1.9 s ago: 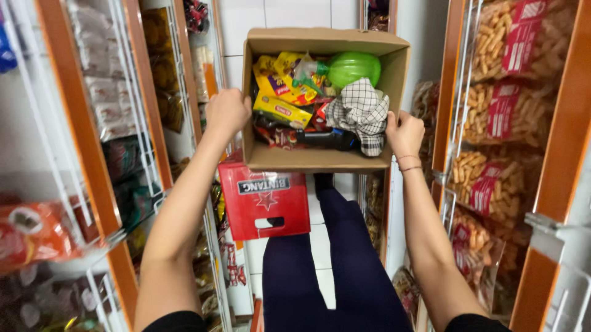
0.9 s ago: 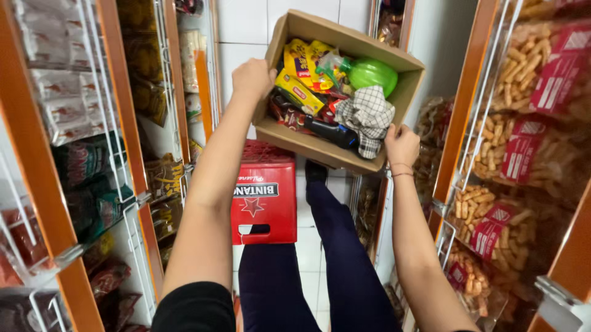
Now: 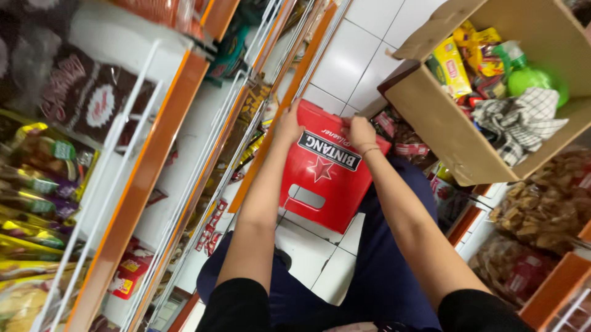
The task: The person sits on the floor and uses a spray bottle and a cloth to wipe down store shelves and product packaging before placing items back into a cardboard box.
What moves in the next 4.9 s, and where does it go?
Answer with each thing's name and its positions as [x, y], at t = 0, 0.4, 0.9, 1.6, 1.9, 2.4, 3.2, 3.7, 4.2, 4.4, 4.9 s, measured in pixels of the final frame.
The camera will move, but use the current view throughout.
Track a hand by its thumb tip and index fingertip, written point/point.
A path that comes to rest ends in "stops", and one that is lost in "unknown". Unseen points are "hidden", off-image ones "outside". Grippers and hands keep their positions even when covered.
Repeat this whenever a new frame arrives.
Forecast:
large open cardboard box: [499, 90] [499, 90] [499, 90] [499, 90] [499, 90] [527, 62] [526, 65] [503, 50] [450, 22] [445, 14] [458, 35]
red Bintang plastic crate: [325, 166] [317, 189] [311, 222] [309, 219] [305, 239] stops
small cardboard box of red snack packets: [399, 136] [399, 136] [399, 136] [399, 136] [399, 136] [399, 136] [399, 134] [383, 126] [356, 113] [353, 106] [386, 133]
left hand: [305, 129]/[298, 95] [295, 148]/[282, 123] [275, 200]/[250, 187] [274, 227]/[261, 223] [287, 202]/[273, 197] [373, 120]/[362, 114] [373, 104]/[373, 106] [351, 95]/[352, 97] [325, 86]/[325, 87] [324, 86]/[324, 86] [378, 75]/[361, 80]
right hand: [343, 130]/[341, 122] [335, 145]/[332, 139] [303, 177]/[300, 175] [291, 197]/[285, 193] [307, 170]/[301, 158] [475, 99]/[481, 79] [474, 101]/[476, 87] [445, 83]/[443, 69] [393, 61]/[387, 49] [390, 60]/[385, 45] [415, 95]/[415, 83]

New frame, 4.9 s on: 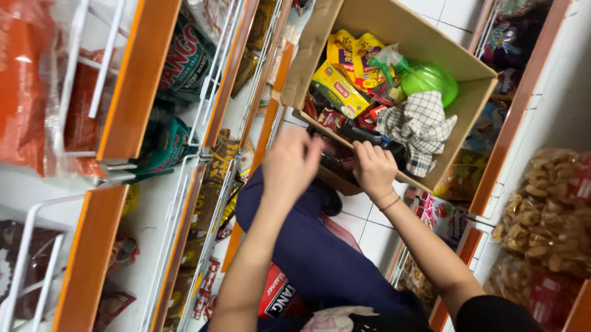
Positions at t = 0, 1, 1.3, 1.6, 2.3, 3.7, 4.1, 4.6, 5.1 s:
large open cardboard box: [386, 97] [387, 109] [382, 95] stops
green spray bottle: [423, 82] [434, 102] [397, 124] [362, 229] outside outside outside outside outside
left hand: [318, 142]/[305, 146] [307, 124]/[298, 124] [352, 140]/[335, 95] [374, 238]/[376, 204] outside outside outside outside outside
right hand: [357, 153]/[354, 143] [391, 92]/[392, 73] [394, 135]/[384, 103] [381, 228]/[355, 195] outside outside outside outside outside

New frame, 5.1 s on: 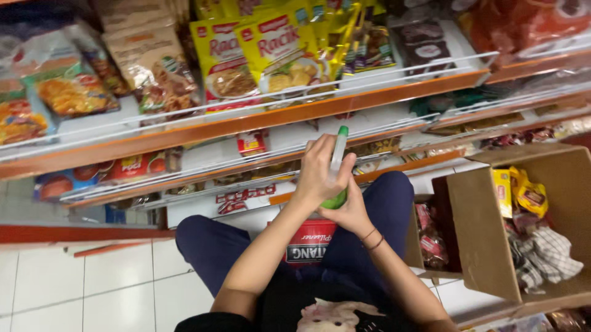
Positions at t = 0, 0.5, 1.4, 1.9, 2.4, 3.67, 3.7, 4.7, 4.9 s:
green spray bottle: [335, 187] [400, 184] [371, 197] [304, 212] [224, 237] [123, 261] [126, 260] [382, 239] [435, 252]
left hand: [352, 156]/[341, 142] [445, 155]/[434, 144] [404, 164]/[393, 159] [312, 180]/[303, 179] [204, 207]/[199, 207] [66, 249]/[56, 249] [70, 248]/[59, 248] [408, 263]/[402, 226] [455, 290]/[462, 259]
right hand: [319, 207]/[333, 168] [382, 197]/[407, 162] [358, 205]/[375, 179] [296, 232]/[301, 197] [218, 259]/[214, 221] [120, 286]/[102, 249] [122, 286]/[104, 248] [362, 250]/[393, 231] [415, 253]/[457, 248]

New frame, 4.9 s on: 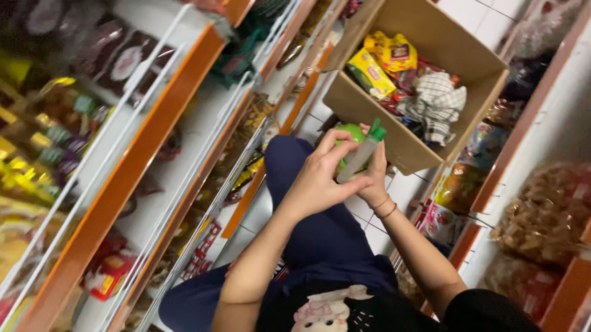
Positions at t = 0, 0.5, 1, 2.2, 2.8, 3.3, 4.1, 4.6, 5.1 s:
large open cardboard box: [416, 83] [416, 83] [416, 83] [416, 83] [416, 83] [405, 87] [394, 105] [391, 102] [387, 105]
green spray bottle: [351, 149] [400, 84] [395, 73] [388, 85] [355, 93] stops
white checkered cloth: [434, 104] [436, 89] [419, 72] [426, 86] [386, 125] stops
beige cloth: hidden hidden [452, 107] [440, 105] [365, 93] [330, 120] [331, 133] [329, 130] [333, 136]
left hand: [368, 182]/[357, 147] [409, 79]/[411, 62] [402, 70]/[398, 61] [417, 99]/[415, 77] [360, 97]/[351, 88] [324, 89]/[324, 108] [332, 100]/[325, 111] [330, 100]/[320, 115] [340, 109]/[319, 123]
right hand: [336, 165]/[364, 130] [416, 115]/[455, 79] [412, 111]/[431, 82] [441, 109]/[445, 103] [379, 115]/[389, 93] [372, 122]/[376, 122] [360, 142]/[362, 139] [383, 159]/[394, 149] [373, 154]/[379, 157]

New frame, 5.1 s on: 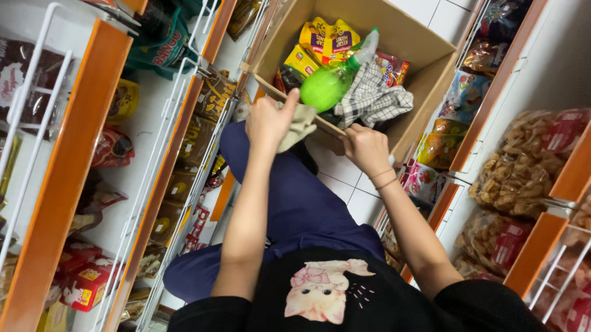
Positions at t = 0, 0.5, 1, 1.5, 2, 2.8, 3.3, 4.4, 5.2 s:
large open cardboard box: [351, 76] [336, 79] [339, 70] stops
beige cloth: [295, 126] [280, 128] [298, 107] [230, 155] [129, 277] outside outside outside [12, 99]
left hand: [296, 96]/[280, 114] [277, 86]/[273, 100] [283, 101]/[289, 95] [174, 169]/[178, 163] [70, 287]/[70, 275] outside [5, 235]/outside [23, 258]/outside [61, 109]/[3, 67]
right hand: [342, 136]/[348, 139] [300, 132]/[310, 134] [317, 111]/[311, 94] [268, 132]/[263, 123] [137, 231]/[112, 241] [1, 328]/outside [4, 238]/outside [69, 159]/[49, 147] [113, 123]/[98, 110]

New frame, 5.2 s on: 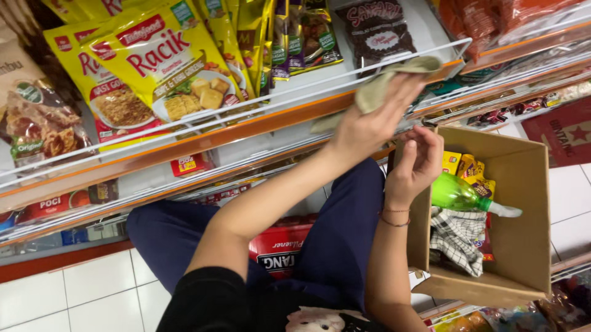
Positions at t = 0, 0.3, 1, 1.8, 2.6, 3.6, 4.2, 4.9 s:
beige cloth: [388, 85] [426, 79] [434, 84] [461, 44] [301, 112] [432, 95] [242, 142] [225, 147]
left hand: [395, 108]/[419, 78] [411, 111]/[433, 81] [435, 100]/[464, 66] [461, 86]/[486, 51] [311, 136]/[324, 111] [424, 121]/[440, 91] [244, 161]/[250, 142] [248, 159]/[253, 141]
right hand: [411, 139]/[416, 129] [434, 137]/[443, 125] [455, 134]/[461, 122] [462, 115]/[469, 108] [405, 119]/[402, 105] [445, 146]/[451, 134] [368, 138]/[371, 125] [320, 145]/[318, 135]

